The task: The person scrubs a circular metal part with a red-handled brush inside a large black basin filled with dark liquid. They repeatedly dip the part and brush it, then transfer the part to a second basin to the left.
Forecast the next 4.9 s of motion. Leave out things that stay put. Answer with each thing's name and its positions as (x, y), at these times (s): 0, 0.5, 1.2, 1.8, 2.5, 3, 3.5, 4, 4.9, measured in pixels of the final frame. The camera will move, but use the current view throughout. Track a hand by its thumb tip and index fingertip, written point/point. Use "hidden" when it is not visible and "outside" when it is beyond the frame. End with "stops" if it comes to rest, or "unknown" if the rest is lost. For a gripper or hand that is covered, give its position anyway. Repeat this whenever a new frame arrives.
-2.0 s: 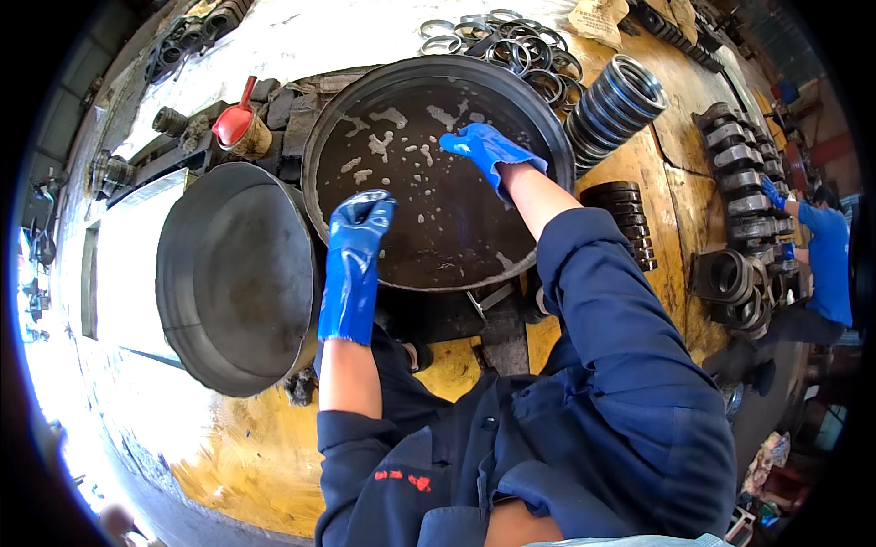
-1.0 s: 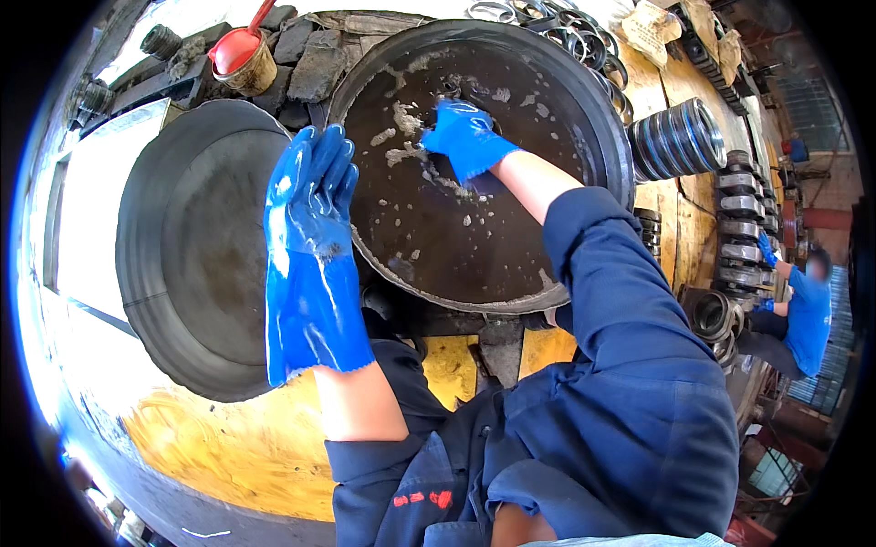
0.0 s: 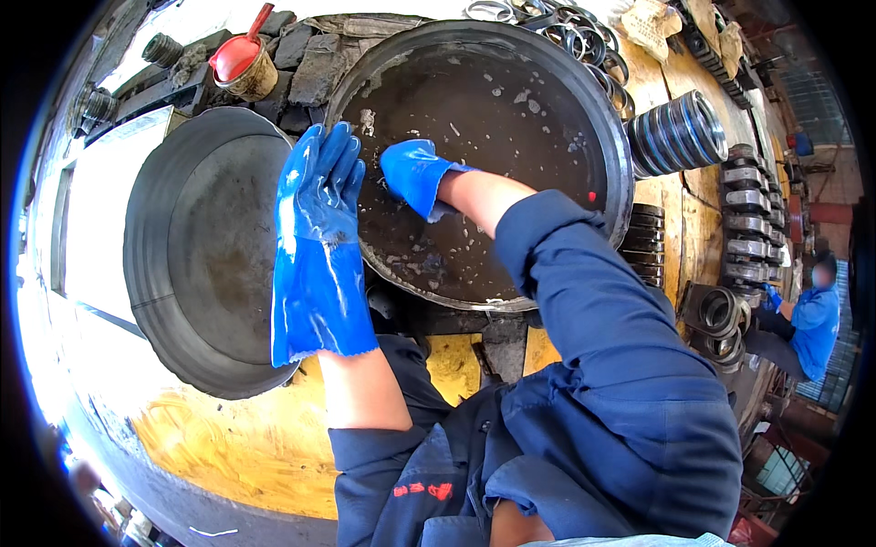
curved dark metal part: hidden (382, 182) (434, 167) (499, 178) (442, 196) (437, 178) (448, 200) (444, 189) (412, 206)
brush with red-tipped handle: (591, 200) (591, 200) hidden hidden (540, 197) (532, 168) (485, 238) (447, 201) (457, 211)
left hand: (303, 146)/(319, 127) (363, 154)/(378, 160) (402, 176)/(402, 155) (495, 192)/(484, 181) (453, 212)/(449, 188) (425, 216)/(411, 193) (426, 173)/(438, 171) (414, 173)/(425, 173) (384, 174)/(389, 174)
right hand: (409, 188)/(409, 181) (412, 203)/(421, 191) (557, 173)/(569, 188) (552, 196)/(554, 193) (488, 188)/(477, 188) (517, 155)/(496, 162) (469, 237)/(467, 210) (450, 210)/(446, 194) (441, 228)/(430, 214)

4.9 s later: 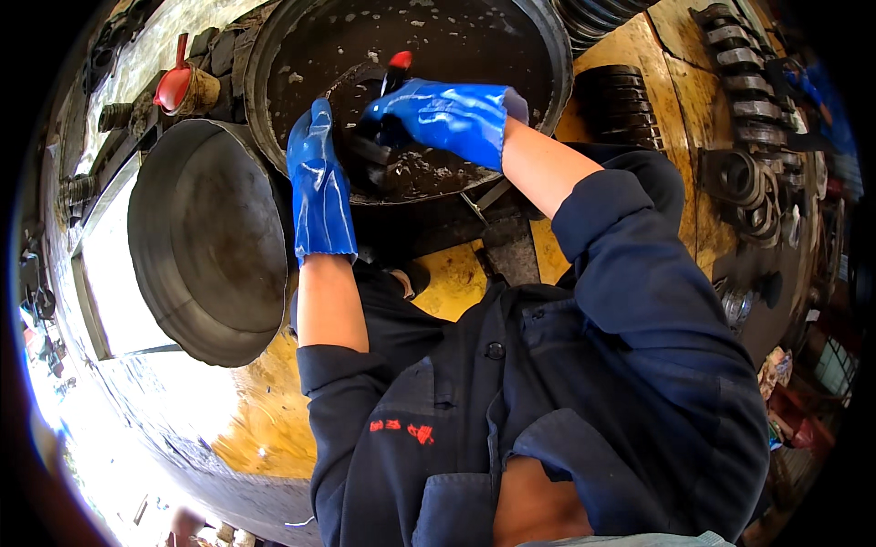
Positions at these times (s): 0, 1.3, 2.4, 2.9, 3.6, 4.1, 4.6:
curved dark metal part: (359, 120) (373, 103) (361, 116) (361, 114) (363, 116) (369, 113) (375, 111)
brush with red-tipped handle: (385, 105) (448, 93) (430, 61) (418, 156) (427, 141) (452, 59) (463, 110)
left hand: (319, 102)/(330, 101) (324, 96)/(347, 99) (299, 106)/(339, 99) stops
right hand: (382, 128)/(370, 120) (420, 96)/(420, 106) (411, 52)/(397, 69) (417, 159)/(418, 158) (404, 126)/(403, 137) (430, 60)/(433, 69) (454, 109)/(456, 123)

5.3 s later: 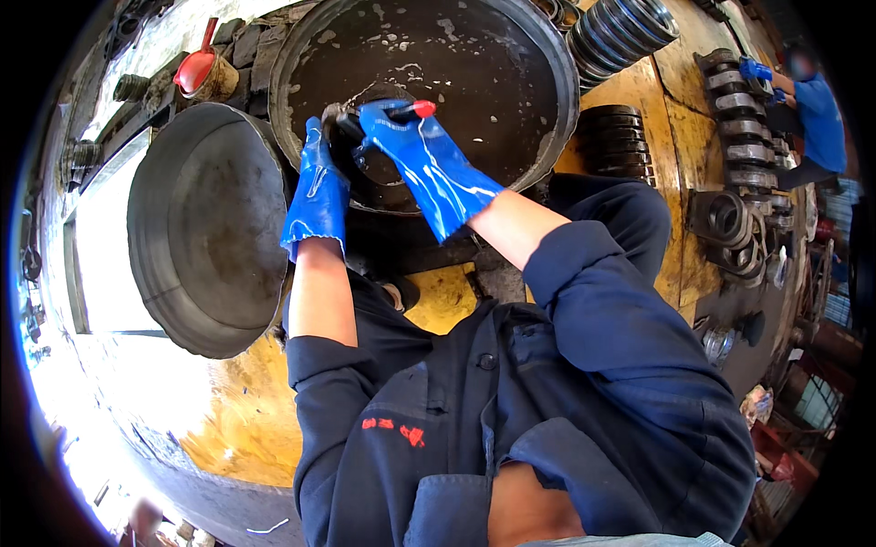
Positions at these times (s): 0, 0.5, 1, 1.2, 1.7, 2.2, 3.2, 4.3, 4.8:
curved dark metal part: (361, 137) (379, 127) (373, 129) (375, 126) (381, 132) (386, 119) (388, 122) (391, 120) (382, 130)
brush with red-tipped handle: (382, 119) (439, 132) (397, 142) (397, 142) (418, 146) (452, 107) (412, 156) (449, 130) (404, 152)
left hand: (311, 116)/(338, 110) (319, 114)/(350, 114) (334, 113)/(352, 114) (334, 111)/(351, 114) (341, 109)/(360, 113) (382, 120)/(374, 113) (405, 140)/(370, 131) (416, 149)/(362, 135) (391, 105)/(373, 116)
right hand: (368, 114)/(365, 128) (417, 141)/(418, 151) (411, 159)/(412, 150) (394, 140)/(378, 124) (421, 157)/(420, 143) (432, 107)/(427, 117) (413, 167)/(415, 158) (449, 157)/(435, 157) (416, 180)/(414, 170)

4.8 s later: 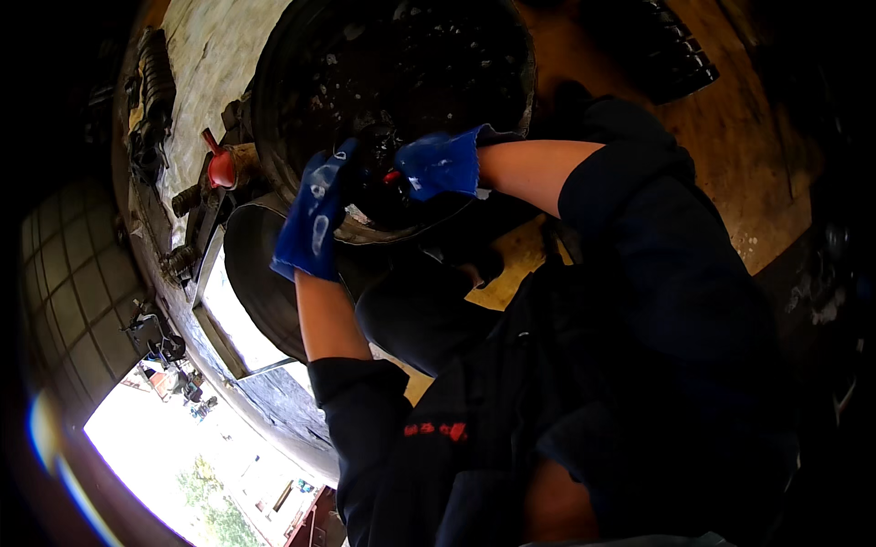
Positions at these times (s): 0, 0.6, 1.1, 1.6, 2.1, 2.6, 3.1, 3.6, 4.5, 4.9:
curved dark metal part: (367, 164) (347, 169) (339, 183) (350, 172) (356, 159) (350, 163) (348, 163) (344, 158) (351, 176) (348, 175)
brush with red-tipped handle: (397, 170) (375, 160) (384, 138) (338, 114) (404, 100) (362, 91) (382, 96) (398, 93) (399, 189) (392, 143)
left hand: (354, 145)/(355, 153) (323, 173)/(345, 169) (305, 187)/(330, 173) (310, 176)/(335, 161) (315, 177)/(339, 162) (313, 187)/(326, 169) (309, 187)/(331, 165) (312, 182)/(335, 163) (313, 188)/(333, 169) (326, 191)/(317, 171)
right hand: (420, 190)/(417, 177) (379, 153)/(374, 143) (374, 166)/(387, 165) (332, 126)/(340, 133) (388, 106)/(403, 113) (346, 110)/(359, 119) (361, 109)/(377, 114) (384, 95)/(394, 101) (386, 196)/(400, 206) (400, 149)/(390, 140)

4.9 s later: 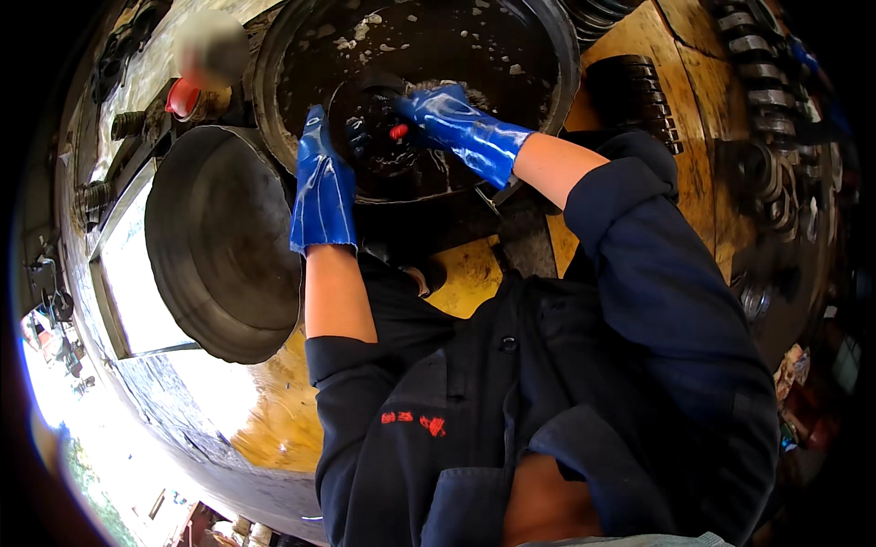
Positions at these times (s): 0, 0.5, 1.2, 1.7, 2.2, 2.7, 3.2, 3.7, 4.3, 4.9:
curved dark metal part: (361, 120) (360, 124) (390, 119) (409, 97) (393, 105) (378, 114) (389, 105) (376, 116) (366, 121) (354, 126)
brush with red-tipped handle: (400, 115) (374, 119) (416, 60) (478, 48) (456, 56) (454, 16) (460, 44) (444, 33) (447, 56) (412, 41)
left hand: (331, 126)/(327, 105) (341, 105)/(349, 103) (413, 122)/(405, 95) (414, 132)/(399, 104) (428, 96)/(417, 87) (384, 150)/(379, 121) (389, 152)/(377, 128) (383, 150)/(376, 131) (415, 88)/(404, 84) (389, 150)/(377, 125)
right hand: (406, 123)/(398, 112) (387, 124)/(394, 115) (386, 60)/(408, 77) (463, 47)/(463, 59) (446, 68)/(447, 77) (456, 12)/(440, 33) (446, 51)/(448, 57) (442, 19)/(432, 37) (445, 65)/(447, 73) (404, 46)/(416, 65)

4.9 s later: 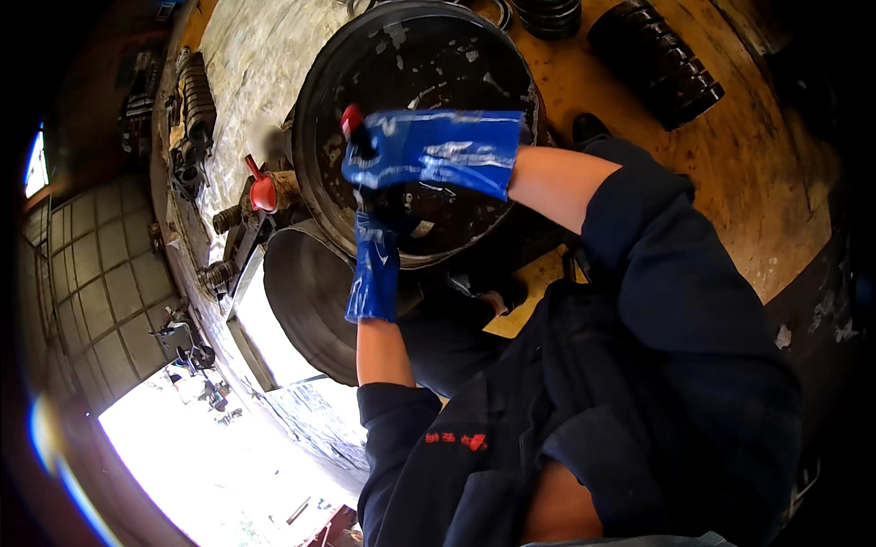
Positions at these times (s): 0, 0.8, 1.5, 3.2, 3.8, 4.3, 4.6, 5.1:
curved dark metal part: (383, 205) (395, 182) (425, 151) (430, 155) (409, 165) (394, 170) (398, 171) (382, 211)
brush with red-tipped handle: (364, 153) (389, 116) (433, 90) (426, 86) (428, 94) (408, 101) (450, 102) (373, 168)
left hand: (417, 214)/(403, 195) (416, 207)/(406, 192) (416, 176)/(413, 172) (415, 168)/(419, 155) (412, 201)/(403, 180) (399, 201)/(384, 186) (393, 200)/(376, 186) (394, 208)/(385, 193)
right hand: (358, 165)/(380, 167) (383, 129)/(389, 131) (422, 118)/(425, 115) (421, 104)/(427, 105) (405, 96)/(417, 106) (395, 109)/(404, 117) (436, 100)/(442, 107) (363, 177)/(368, 177)

